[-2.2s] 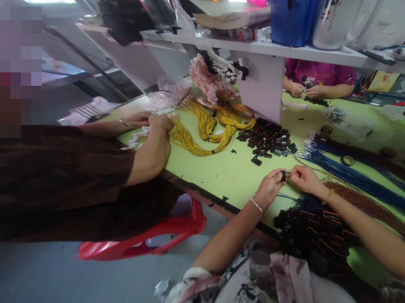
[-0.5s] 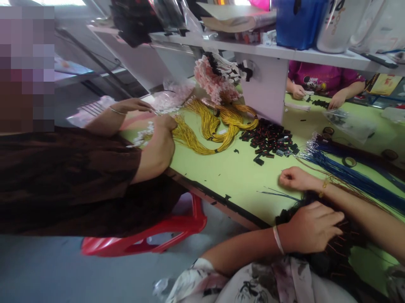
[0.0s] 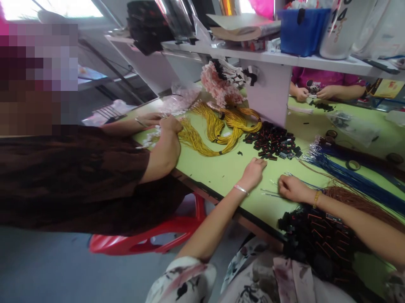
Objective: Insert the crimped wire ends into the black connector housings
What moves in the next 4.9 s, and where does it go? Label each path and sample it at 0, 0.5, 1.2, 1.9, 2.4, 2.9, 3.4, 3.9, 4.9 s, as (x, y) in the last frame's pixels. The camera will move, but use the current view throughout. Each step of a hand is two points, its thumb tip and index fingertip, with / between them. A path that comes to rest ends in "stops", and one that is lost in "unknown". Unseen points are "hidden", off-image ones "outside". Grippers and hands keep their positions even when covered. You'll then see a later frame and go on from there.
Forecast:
black connector housing: hidden (256, 171) (275, 176) (276, 180) (277, 182) (279, 176) (285, 178) (285, 178) (287, 181)
thin crimped brown wire: (274, 182) (278, 177) (279, 180) (279, 180) (280, 183) (289, 186) (292, 188) stops
left hand: (263, 169)/(271, 167) (265, 171)/(264, 173) (274, 178)/(276, 171) (279, 181)/(278, 175) (281, 183)/(279, 177) (282, 180)/(283, 173) (286, 177)/(285, 172) (286, 177)/(287, 173) (291, 179)/(289, 176)
right hand: (282, 187)/(281, 189) (282, 180)/(282, 182) (283, 183)/(284, 185) (282, 183)/(282, 186) (283, 185)/(283, 187) (298, 177)/(297, 178) (294, 178)/(294, 180) (294, 182)/(295, 184) (305, 166)/(305, 168)

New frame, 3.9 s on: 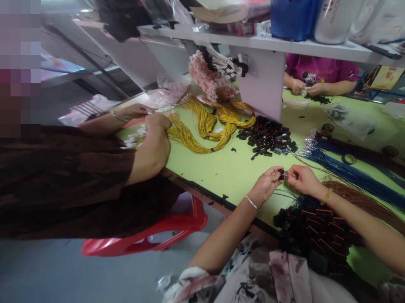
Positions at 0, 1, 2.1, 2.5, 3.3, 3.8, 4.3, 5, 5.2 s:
black connector housing: hidden hidden hidden hidden hidden hidden (259, 160) (271, 172) (272, 174)
left hand: (282, 174)/(282, 169) (287, 175)/(285, 172) (285, 175)/(284, 170) (288, 176)/(287, 173) (327, 224)/(335, 212) (272, 158)/(277, 153) (264, 163)/(261, 155) (271, 174)/(272, 165) (273, 175)/(274, 167)
right hand: (289, 178)/(291, 180) (301, 162)/(302, 164) (294, 177)/(295, 179) (292, 177)/(294, 179) (281, 185)/(284, 186) (278, 188)/(278, 189) (276, 172)/(277, 174) (280, 178)/(282, 181) (279, 179)/(281, 182)

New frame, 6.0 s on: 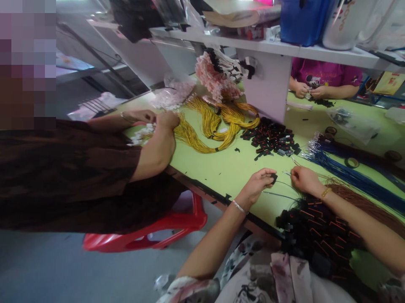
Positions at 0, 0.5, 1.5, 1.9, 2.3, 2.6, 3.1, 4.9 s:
black connector housing: (273, 178) (280, 177) (284, 178) (286, 179) (285, 178) (286, 179) (287, 178) hidden
left hand: (276, 180)/(275, 173) (282, 175)/(281, 172) (286, 176)/(285, 174) (289, 177)/(285, 175) (289, 176)/(285, 174) (290, 177)/(287, 174) (289, 176)/(286, 172) (284, 169)/(289, 164)
right hand: (294, 176)/(294, 177) (292, 176)/(292, 179) (291, 181)/(293, 183) (291, 181)/(292, 184) (298, 165)/(298, 167) (300, 161)/(300, 163) (297, 177)/(297, 179) unknown

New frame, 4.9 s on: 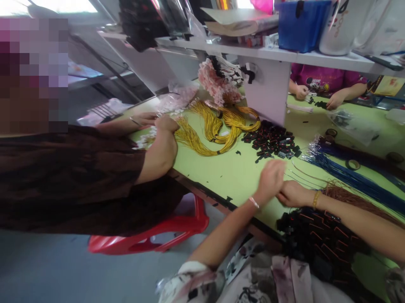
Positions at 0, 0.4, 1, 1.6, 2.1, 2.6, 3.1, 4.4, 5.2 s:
black connector housing: hidden (269, 158) (277, 173) (278, 174) (279, 177) (280, 180) (279, 180) (287, 180) (287, 181)
thin crimped brown wire: hidden (282, 173) (283, 175) (282, 177) (283, 178) (283, 180) (288, 181) hidden hidden
left hand: (284, 171)/(290, 167) (269, 159)/(272, 160) (278, 173)/(279, 168) (278, 175)/(278, 170) (281, 178)/(278, 173) (282, 180)/(278, 177) (282, 180)/(279, 176) (289, 179)/(286, 177) (290, 180)/(287, 177)

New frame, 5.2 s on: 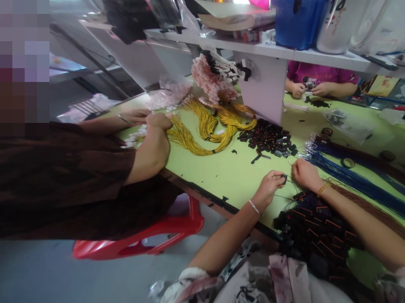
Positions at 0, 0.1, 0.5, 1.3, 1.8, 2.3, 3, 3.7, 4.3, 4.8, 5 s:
black connector housing: hidden hidden hidden hidden hidden hidden hidden (266, 161) (275, 176) stops
left hand: (287, 178)/(284, 175) (287, 179)/(284, 175) (291, 180)/(287, 177) (286, 179)/(285, 175) (289, 179)/(287, 176) (290, 181)/(287, 178) (296, 188)/(303, 180) (268, 165)/(268, 157) (276, 178)/(275, 171) stops
right hand: (294, 167)/(296, 168) (294, 167)/(296, 169) (294, 167)/(294, 169) (294, 180)/(294, 182) (292, 181)/(291, 182) (292, 183)/(295, 185) unknown

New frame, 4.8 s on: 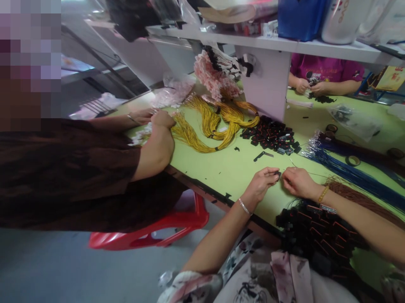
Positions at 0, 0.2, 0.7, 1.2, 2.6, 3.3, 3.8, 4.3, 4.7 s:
black connector housing: (278, 175) (277, 175) (278, 177) (277, 178) (283, 176) (286, 179) stops
left hand: (280, 176)/(278, 170) (279, 176)/(277, 170) (280, 175)/(278, 172) (280, 177)/(278, 174) (285, 176)/(283, 171) (288, 178)/(285, 174) stops
right hand: (284, 180)/(285, 182) (284, 180)/(284, 182) (284, 179)/(284, 181) (290, 171)/(290, 173) (292, 179)/(293, 183) (291, 179)/(292, 182) (294, 166)/(294, 168) (296, 178)/(296, 179) (295, 178)/(295, 180)

